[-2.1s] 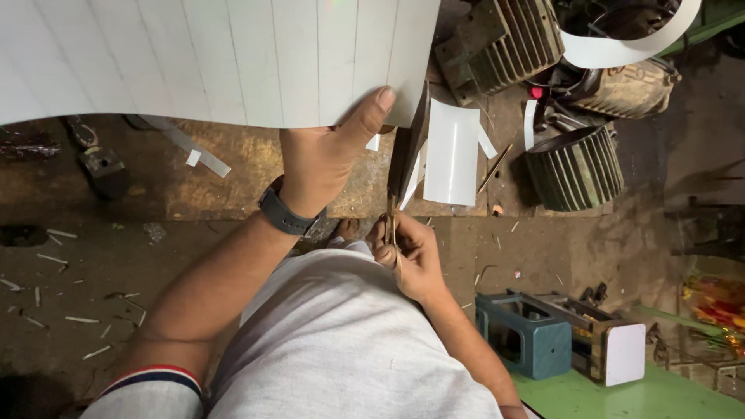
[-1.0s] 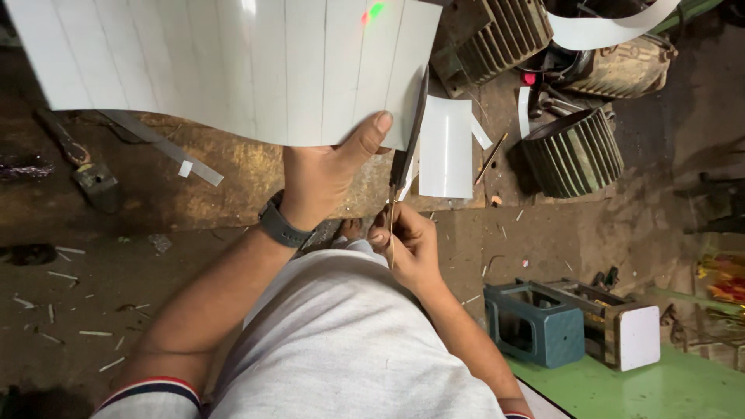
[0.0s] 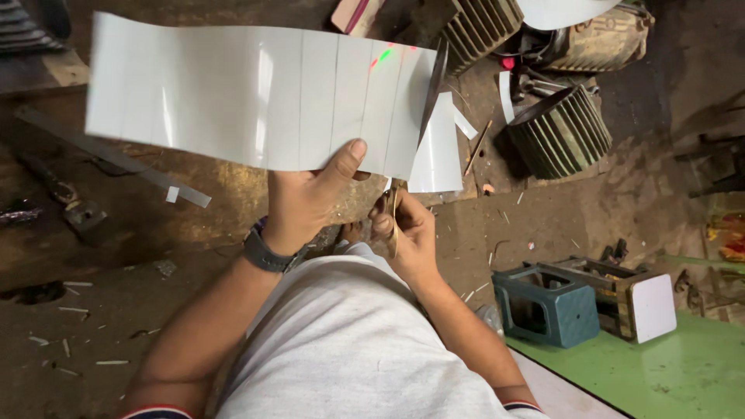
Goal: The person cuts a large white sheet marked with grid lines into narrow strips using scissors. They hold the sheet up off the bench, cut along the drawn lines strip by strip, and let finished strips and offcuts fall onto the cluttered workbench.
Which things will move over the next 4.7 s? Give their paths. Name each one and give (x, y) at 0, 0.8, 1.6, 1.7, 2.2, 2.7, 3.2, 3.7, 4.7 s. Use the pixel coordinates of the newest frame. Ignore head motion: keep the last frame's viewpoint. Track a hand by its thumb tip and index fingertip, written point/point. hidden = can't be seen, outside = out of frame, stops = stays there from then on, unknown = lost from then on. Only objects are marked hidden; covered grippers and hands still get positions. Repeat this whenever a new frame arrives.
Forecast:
large white lined sheet: (262, 95) (207, 80) (211, 86) (218, 90) (236, 89) (246, 88) (257, 94) (199, 93) (212, 107)
large metal scissors: (405, 166) (372, 191) (375, 185) (382, 181) (395, 174) (402, 174) (394, 162) (369, 184) (382, 178)
left hand: (357, 145)/(353, 130) (340, 99)/(333, 91) (350, 106)/(349, 110) (357, 120)/(353, 114) (372, 135)/(363, 119) (346, 132)/(343, 120) (336, 119)/(327, 109) (328, 94)/(329, 102) (345, 121)/(345, 114)
right hand: (379, 219)/(377, 216) (360, 248)/(360, 239) (362, 238)/(367, 236) (367, 236)/(370, 232) (377, 227)/(375, 224) (378, 223)/(378, 223) (377, 205)/(373, 213) (361, 244)/(357, 237) (368, 231)/(370, 231)

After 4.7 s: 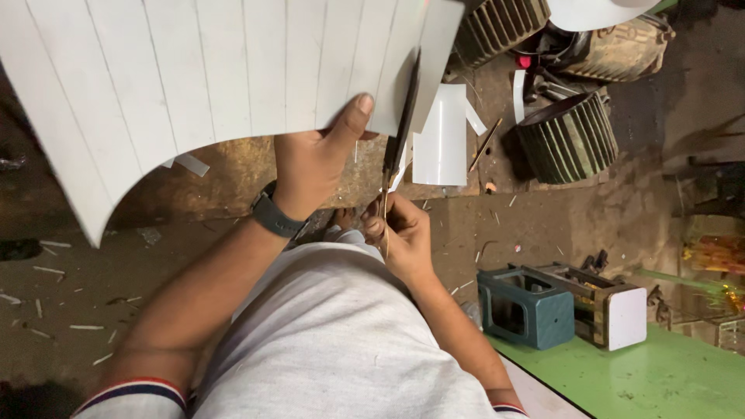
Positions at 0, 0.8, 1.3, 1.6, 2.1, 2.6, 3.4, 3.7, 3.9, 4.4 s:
large white lined sheet: (221, 70) (229, 58) (265, 92) (285, 120) (293, 132) (310, 143) (351, 128) (298, 135) (320, 133) (323, 139)
large metal scissors: (391, 166) (400, 138) (408, 174) (415, 180) (427, 181) (428, 178) (442, 157) (434, 187) (421, 193) (421, 188)
left hand: (364, 102)/(363, 94) (364, 103)/(358, 90) (417, 86)/(400, 81) (438, 99)/(418, 93) (416, 115)/(397, 114) (423, 143)/(409, 131) (429, 146)/(411, 132) (409, 126)/(393, 120) (428, 123)/(405, 110) (438, 123)/(415, 109)
right hand: (372, 220)/(373, 221) (378, 191)/(377, 200) (410, 231)/(395, 224) (414, 237)/(405, 227) (421, 241)/(421, 238) (418, 236)/(417, 233) (431, 200)/(427, 209) (442, 237)/(415, 227) (427, 252)/(411, 239) (417, 247)/(416, 241)

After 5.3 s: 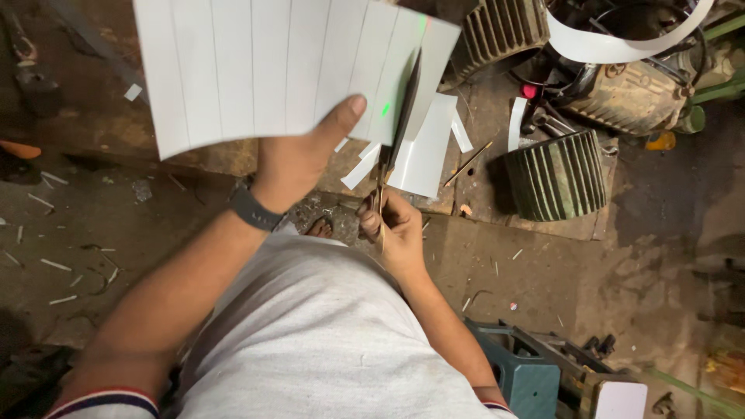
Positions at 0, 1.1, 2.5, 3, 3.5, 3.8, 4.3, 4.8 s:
large white lined sheet: (285, 68) (275, 59) (315, 71) (320, 81) (301, 61) (310, 56) (307, 57) (331, 67)
large metal scissors: (389, 158) (374, 173) (390, 159) (402, 159) (390, 162) (368, 172) (372, 168) (384, 159)
left hand: (360, 103)/(345, 81) (360, 77)/(349, 65) (390, 103)/(381, 98) (373, 108)/(362, 109) (359, 82)/(343, 72) (363, 71)/(354, 57) (365, 74)/(359, 63) (380, 98)/(375, 94)
right hand: (366, 217)/(365, 216) (369, 229)/(358, 220) (364, 210)/(367, 213) (373, 205)/(376, 212) (381, 202)/(367, 204) (358, 232)/(354, 224) (354, 225)/(358, 224) (362, 215)/(365, 216)

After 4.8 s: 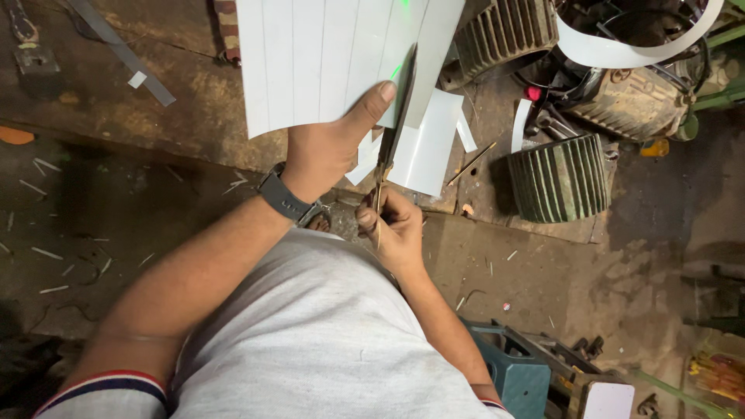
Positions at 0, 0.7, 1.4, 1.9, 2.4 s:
large white lined sheet: (338, 58) (344, 64) (343, 41) (344, 46) (367, 57)
large metal scissors: (387, 156) (410, 140) (373, 166) (375, 164) (393, 152)
left hand: (386, 92)/(381, 88) (373, 107)/(357, 82) (374, 61)/(362, 46) (377, 63)/(369, 50) (393, 90)/(384, 78)
right hand: (362, 212)/(365, 213) (376, 193)/(374, 198) (358, 225)/(354, 219) (354, 222)/(356, 220) (366, 208)/(367, 210)

